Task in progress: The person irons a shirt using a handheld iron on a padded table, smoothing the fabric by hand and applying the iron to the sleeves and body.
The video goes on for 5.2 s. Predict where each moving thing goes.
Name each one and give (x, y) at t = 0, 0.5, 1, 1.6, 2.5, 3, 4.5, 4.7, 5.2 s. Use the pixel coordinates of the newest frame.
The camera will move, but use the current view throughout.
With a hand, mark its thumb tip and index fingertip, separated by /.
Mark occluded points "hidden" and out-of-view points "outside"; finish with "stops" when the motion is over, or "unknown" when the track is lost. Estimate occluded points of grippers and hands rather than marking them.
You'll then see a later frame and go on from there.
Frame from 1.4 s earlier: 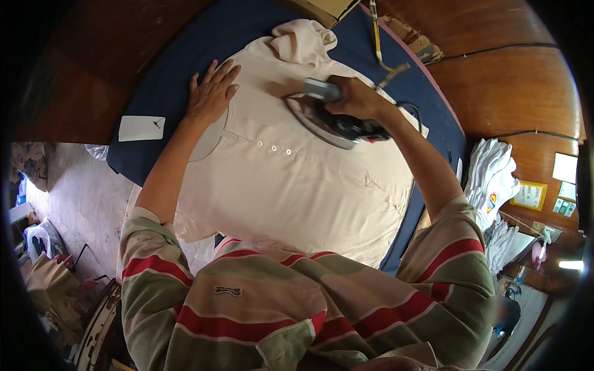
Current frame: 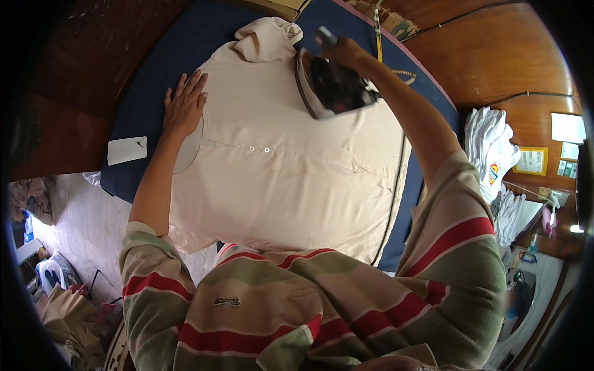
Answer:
black steam iron with grey handle: (332, 83) (387, 98) (358, 102) (446, 190) (448, 190) (450, 190) (450, 190) (450, 190) (441, 182)
cream buttoned shirt: (292, 162) (292, 162) (292, 162) (291, 157) (294, 145) (311, 145) stops
right hand: (324, 58)/(328, 52) (384, 80)/(386, 68) (352, 88)/(346, 69) (455, 173)/(459, 167) (425, 96)/(426, 95) (386, 211)/(393, 200) (388, 166)/(395, 144) (423, 160)/(435, 148) (446, 168)/(452, 154)

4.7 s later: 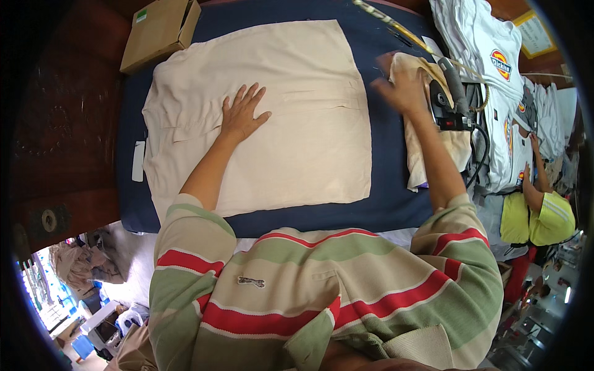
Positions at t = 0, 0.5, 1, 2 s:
black steam iron with grey handle: (445, 102) (423, 97) (331, 85) (291, 99)
left hand: (267, 115)/(261, 89) (271, 114)/(265, 89) (267, 116)/(261, 89) (199, 113)/(198, 98)
right hand: (388, 83)/(396, 62) (421, 77)/(422, 58) (321, 72)/(318, 58) (285, 89)/(276, 76)

